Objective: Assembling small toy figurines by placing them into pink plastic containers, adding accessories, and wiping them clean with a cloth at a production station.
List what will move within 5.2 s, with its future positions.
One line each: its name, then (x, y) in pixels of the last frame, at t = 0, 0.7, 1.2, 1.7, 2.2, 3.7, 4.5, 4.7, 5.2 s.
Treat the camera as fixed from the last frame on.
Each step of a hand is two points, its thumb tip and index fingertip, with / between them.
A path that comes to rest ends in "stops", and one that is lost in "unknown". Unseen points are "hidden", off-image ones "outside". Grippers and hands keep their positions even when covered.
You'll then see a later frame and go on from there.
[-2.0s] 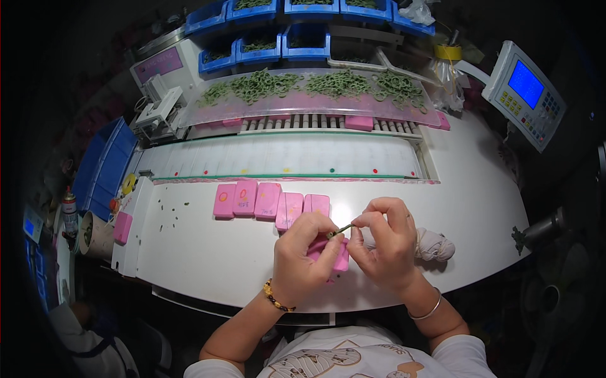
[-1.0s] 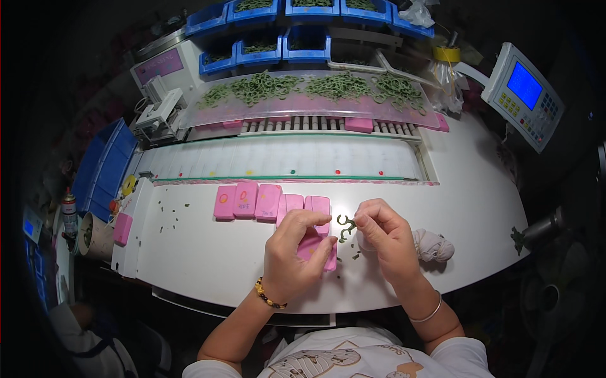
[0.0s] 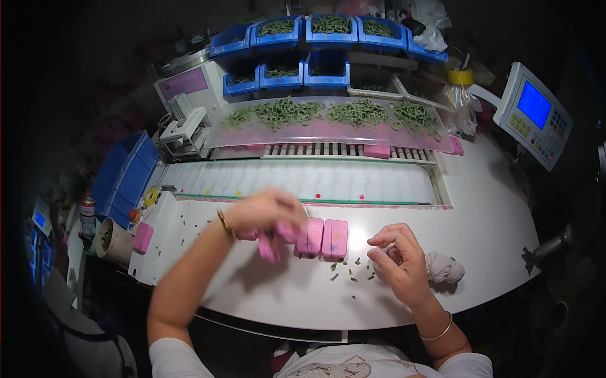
pink two-part mold: (276, 240) (355, 257) (342, 252) (341, 262) (334, 257) (361, 261) (377, 257) (378, 262) (368, 249)
tied white cloth bundle: (436, 266) (436, 266) (436, 266) (410, 242) (401, 238) (427, 258) stops
left hand: (300, 211)/(302, 210) (353, 214)/(372, 225) (316, 207)/(367, 227) (324, 219)/(357, 236) (314, 214)/(351, 225) (347, 243)/(353, 241) (363, 264)/(364, 249) (363, 267)/(364, 252) (371, 269)/(349, 246)
right hand: (370, 255)/(372, 245) (353, 282)/(342, 264) (356, 301)/(341, 286) (410, 262)/(395, 233) (401, 263)/(391, 228) (371, 287)/(366, 281) (380, 261)/(393, 244) (380, 274)/(391, 252) (371, 244)/(387, 232)

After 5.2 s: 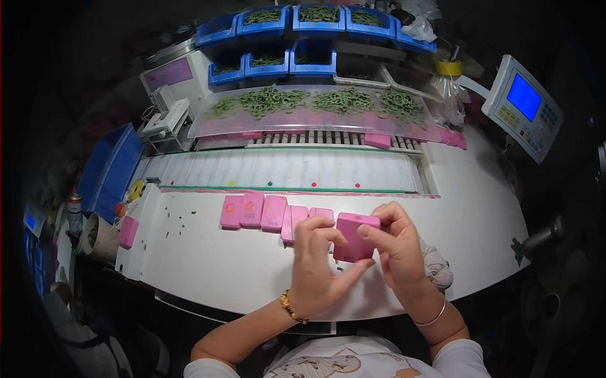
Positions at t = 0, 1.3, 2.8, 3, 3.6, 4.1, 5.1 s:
pink two-part mold: (355, 236) (189, 161) stops
pink two-part mold: (377, 140) (369, 155) (344, 274) (339, 260) (330, 255) (335, 262) (342, 268)
small green molded piece: hidden hidden hidden hidden (324, 241) (330, 250) (343, 229)
left hand: (359, 258)/(336, 235) (307, 209)/(302, 186) (343, 279)/(344, 261) (325, 249)/(329, 242) (314, 212)/(331, 221) (325, 225)/(327, 238) (345, 236)/(342, 230)
right hand: (359, 232)/(375, 220) (367, 161)/(379, 142) (347, 288)/(335, 281) (345, 286)/(334, 272) (333, 292)/(325, 275) (343, 257)/(345, 243) (360, 227)/(360, 220)

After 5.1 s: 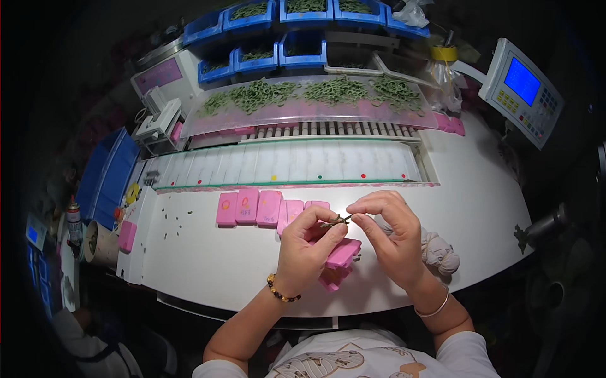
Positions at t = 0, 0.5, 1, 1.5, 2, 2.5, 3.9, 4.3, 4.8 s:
pink two-part mold: (339, 262) (336, 255) (333, 248) (324, 246) (324, 261) (303, 241) (330, 232) (339, 245) (326, 241)
tied white cloth bundle: (431, 249) (431, 249) (431, 249) (431, 249) (431, 249) (431, 249) (431, 249) (413, 207) (382, 207)
left hand: (343, 229)/(339, 222) (343, 232)/(337, 229) (337, 229)/(333, 226) (335, 235)/(325, 200) (334, 223)/(336, 219) (296, 193)/(313, 194) (309, 189)/(350, 202) (321, 200)/(358, 213) (303, 202)/(339, 212)
right hand: (358, 219)/(356, 212) (362, 223)/(360, 215) (372, 207)/(365, 224) (358, 213)/(358, 219) (353, 214)/(356, 216) (335, 106)/(346, 109) (372, 273)/(358, 255) (412, 232)/(403, 201) (390, 230)/(375, 192)

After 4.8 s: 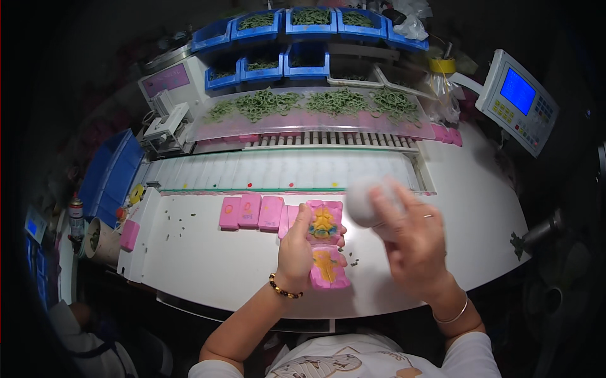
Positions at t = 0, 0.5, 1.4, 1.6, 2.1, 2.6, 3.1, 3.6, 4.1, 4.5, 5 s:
pink two-part mold: (326, 244) (299, 236) (335, 229) (335, 228) (237, 168) (209, 161) (188, 156) stops
tied white cloth bundle: (379, 210) (365, 241) (403, 250) stops
long row of pink molds: (439, 134) (439, 134) (439, 134) (439, 134) (439, 134) (439, 134) (439, 134) (438, 131) (434, 134) (449, 162) (450, 203)
left hand: (304, 206)/(338, 217) (261, 230)/(295, 191) (325, 240)/(327, 217) (328, 239)/(309, 219) (249, 181)/(235, 169) (237, 162)/(227, 153) (389, 145)/(384, 124) (404, 135)/(410, 126) (411, 138)/(412, 124) (428, 175)/(424, 154) (414, 221)/(420, 193)
right hand: (387, 234)/(372, 197) (375, 270)/(350, 237) (347, 246)/(351, 227) (350, 244)/(358, 226) (376, 228)/(371, 203) (455, 187)/(465, 176) (449, 147)/(464, 142) (462, 133)/(476, 132) (457, 136)/(464, 133) (469, 161)/(475, 153) (473, 200)/(482, 188)

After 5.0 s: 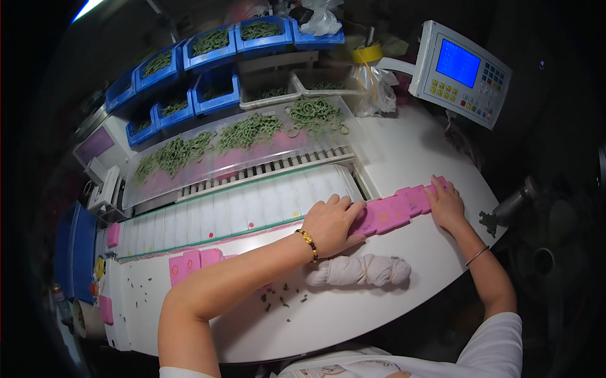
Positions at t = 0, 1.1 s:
long row of pink molds: (398, 208) (365, 229)
left hand: (362, 237)/(361, 207) (266, 291)/(263, 247)
right hand: (427, 192)/(435, 176) (324, 258)/(325, 211)

